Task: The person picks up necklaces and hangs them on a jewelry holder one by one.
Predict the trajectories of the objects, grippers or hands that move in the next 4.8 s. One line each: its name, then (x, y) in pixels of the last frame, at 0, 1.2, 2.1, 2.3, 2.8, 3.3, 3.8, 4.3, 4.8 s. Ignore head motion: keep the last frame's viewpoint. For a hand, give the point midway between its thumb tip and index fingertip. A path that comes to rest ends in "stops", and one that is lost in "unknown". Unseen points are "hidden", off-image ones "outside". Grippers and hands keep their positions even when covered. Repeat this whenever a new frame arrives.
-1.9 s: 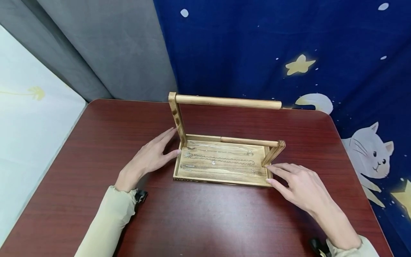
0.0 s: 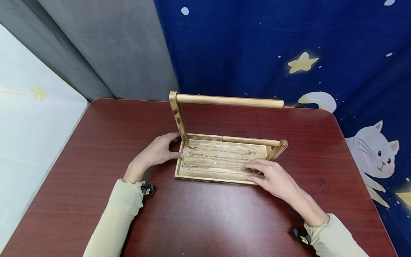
thin silver necklace with pendant: (222, 169) (222, 169) (222, 169) (222, 169) (219, 170) (219, 169) (221, 169) (224, 167) (230, 159)
right hand: (242, 172) (234, 169) (232, 169) (233, 170) (232, 169) (233, 167) (234, 167) (235, 167) (242, 163)

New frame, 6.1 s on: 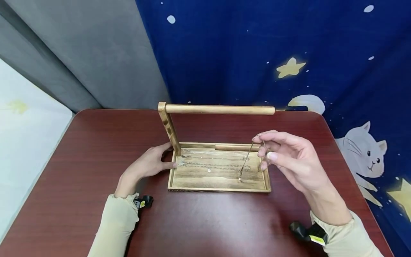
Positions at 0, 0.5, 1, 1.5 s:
thin silver necklace with pendant: (251, 159) (261, 148) (277, 138) (287, 125)
right hand: (262, 147) (271, 139) (288, 120) (300, 99)

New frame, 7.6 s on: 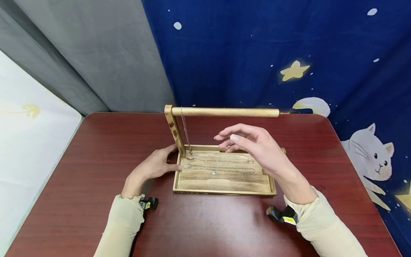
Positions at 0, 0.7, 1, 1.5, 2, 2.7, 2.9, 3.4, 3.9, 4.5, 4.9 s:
right hand: (221, 136) (232, 152) (235, 156) (237, 165) (237, 166) (233, 166) (232, 167) (231, 167) (231, 167) (232, 169) (232, 171)

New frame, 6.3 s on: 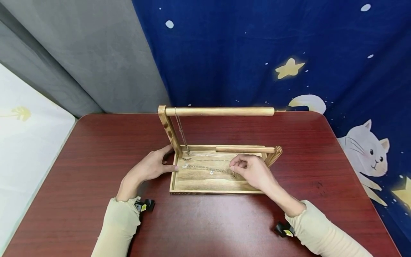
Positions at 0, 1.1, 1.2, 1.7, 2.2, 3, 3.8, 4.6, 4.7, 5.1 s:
silver link chain necklace with charms: (213, 169) (219, 173) (220, 173) (222, 172) (231, 175) (252, 169) (278, 161) (301, 153) (303, 151) (294, 134)
right hand: (227, 169) (227, 171) (228, 171) (230, 171) (238, 167) (257, 155) (288, 146) (323, 129) (324, 126) (315, 114)

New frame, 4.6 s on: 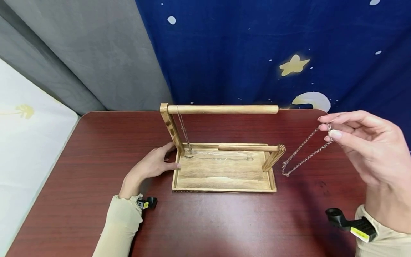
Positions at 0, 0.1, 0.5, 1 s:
silver link chain necklace with charms: (306, 151) (308, 149) (299, 132) (288, 124)
right hand: (329, 128) (329, 125) (320, 112) (307, 101)

